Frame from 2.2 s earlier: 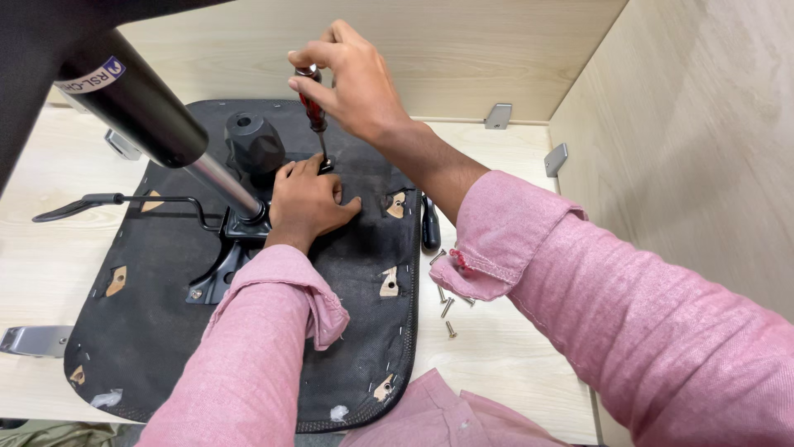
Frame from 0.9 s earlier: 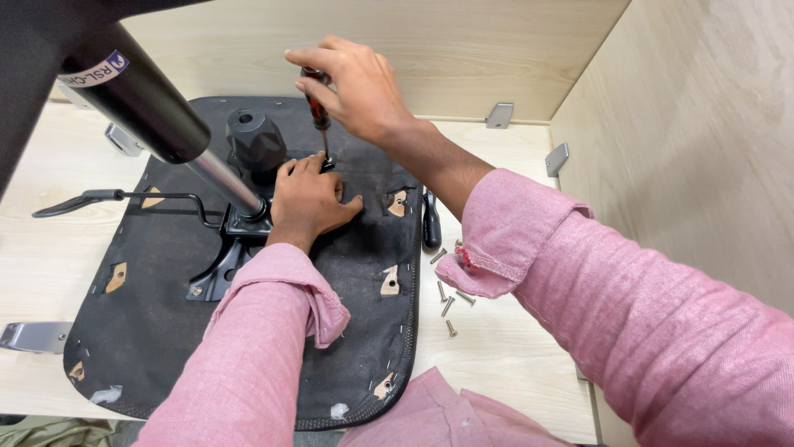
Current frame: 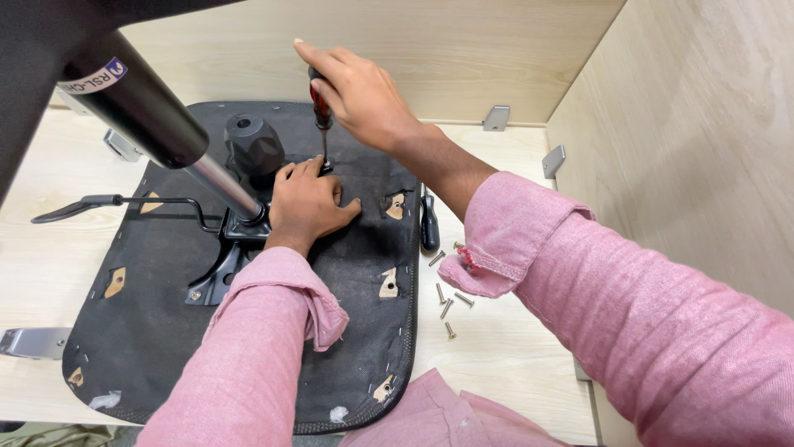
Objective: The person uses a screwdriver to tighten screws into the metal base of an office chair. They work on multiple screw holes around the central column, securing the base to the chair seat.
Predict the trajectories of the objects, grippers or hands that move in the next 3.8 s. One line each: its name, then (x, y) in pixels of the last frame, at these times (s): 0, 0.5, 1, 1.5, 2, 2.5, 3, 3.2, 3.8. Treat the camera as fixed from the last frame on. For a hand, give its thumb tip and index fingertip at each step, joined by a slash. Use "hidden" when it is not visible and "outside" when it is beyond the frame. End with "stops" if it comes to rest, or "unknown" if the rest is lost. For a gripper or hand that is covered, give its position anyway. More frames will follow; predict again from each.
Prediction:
right hand: (311, 80)/(293, 36) (312, 78)/(295, 31) (306, 87)/(298, 63) (313, 85)/(293, 42) (314, 81)/(301, 53) (317, 71)/(305, 39) (312, 81)/(298, 37) (310, 85)/(297, 52) (318, 85)/(300, 46)

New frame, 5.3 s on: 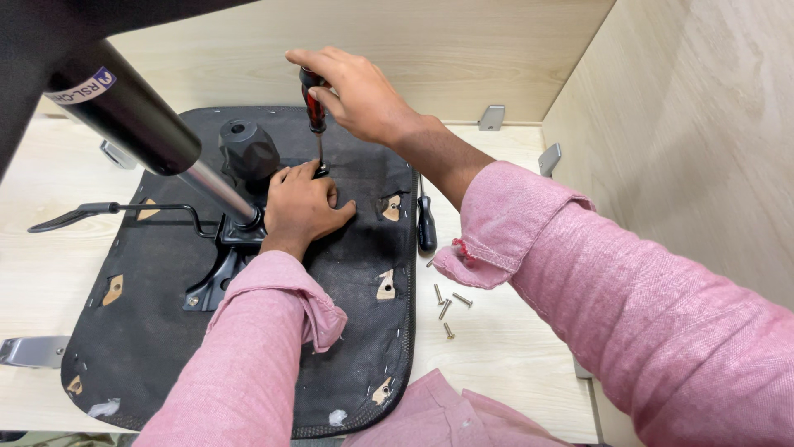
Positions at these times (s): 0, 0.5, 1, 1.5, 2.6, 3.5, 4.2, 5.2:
right hand: (316, 90)/(290, 52) (304, 86)/(295, 58) (311, 91)/(300, 49) (301, 92)/(290, 58) (293, 96)/(295, 73) (312, 107)/(290, 93) (305, 115)/(300, 91) (317, 112)/(306, 94)

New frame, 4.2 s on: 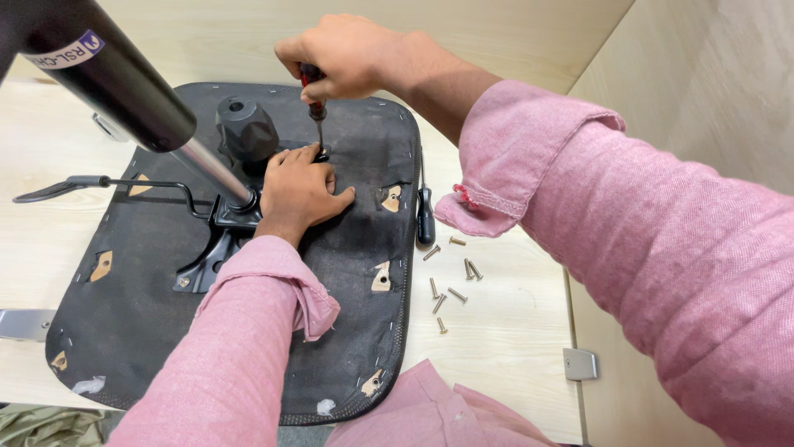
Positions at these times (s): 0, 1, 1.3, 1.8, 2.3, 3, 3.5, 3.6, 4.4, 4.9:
right hand: (310, 99)/(307, 73) (323, 96)/(314, 76) (329, 99)/(320, 78) (321, 90)/(314, 70) (323, 85)/(301, 41) (327, 86)/(342, 68) (313, 84)/(306, 59) (312, 77)/(317, 71) (329, 85)/(318, 79) (322, 79)/(316, 74)

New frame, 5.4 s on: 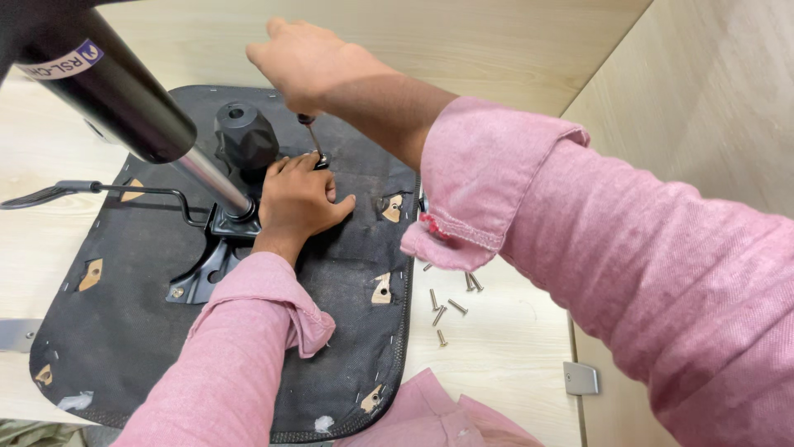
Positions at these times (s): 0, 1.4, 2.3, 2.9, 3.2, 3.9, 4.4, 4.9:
red and black screwdriver: (305, 118) (312, 115) (311, 122) (320, 116) (327, 114) (324, 114) (324, 126) (308, 119)
right hand: (305, 97)/(265, 64) (303, 87)/(287, 75) (316, 94)/(292, 83) (313, 81)/(319, 74) (330, 103)/(321, 48) (306, 97)/(315, 84) (324, 120)/(328, 98) (299, 110)/(293, 94)

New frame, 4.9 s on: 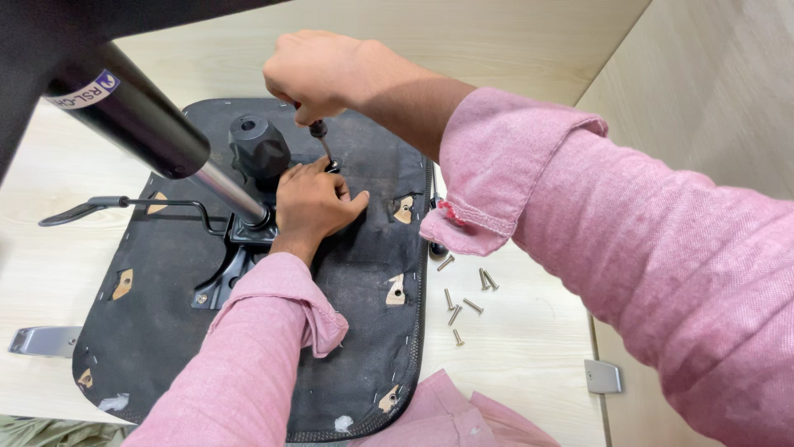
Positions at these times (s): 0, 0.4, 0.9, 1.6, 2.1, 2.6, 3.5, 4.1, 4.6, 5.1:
right hand: (307, 117)/(301, 102) (307, 106)/(291, 74) (317, 107)/(293, 103) (332, 123)/(321, 113) (325, 107)/(332, 92) (335, 99)/(330, 92) (310, 112)/(279, 90) (320, 115)/(317, 94) (322, 108)/(308, 96) (307, 105)/(279, 65)

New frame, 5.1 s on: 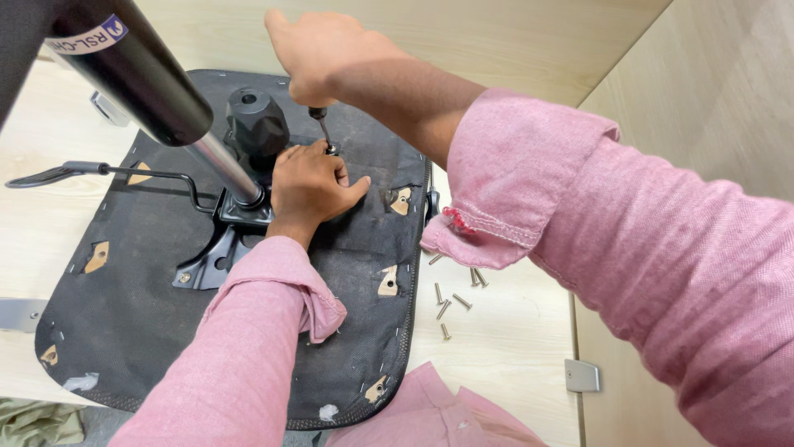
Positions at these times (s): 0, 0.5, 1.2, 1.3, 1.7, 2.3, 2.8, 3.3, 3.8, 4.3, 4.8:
red and black screwdriver: (318, 112) (313, 113) (322, 102) (325, 103) (327, 100) (328, 107) (327, 104) (322, 102) (323, 103) (383, 122) (520, 159)
left hand: (362, 180)/(336, 185) (362, 181)/(335, 186) (364, 184)/(340, 185) (364, 185)/(339, 187) (364, 183)/(340, 183) (365, 184)/(341, 185) (366, 187)/(341, 187) (364, 186)/(340, 186) (367, 183)/(343, 183) (371, 194)/(346, 193) (371, 194)/(352, 187)
right hand: (317, 82)/(290, 37) (314, 94)/(302, 81) (320, 88)/(315, 69) (321, 88)/(315, 67) (321, 79)/(326, 63) (311, 83)/(321, 62) (310, 90)/(324, 62) (301, 82)/(314, 59) (317, 67)/(316, 57) (387, 106)/(405, 103) (540, 183)/(522, 179)

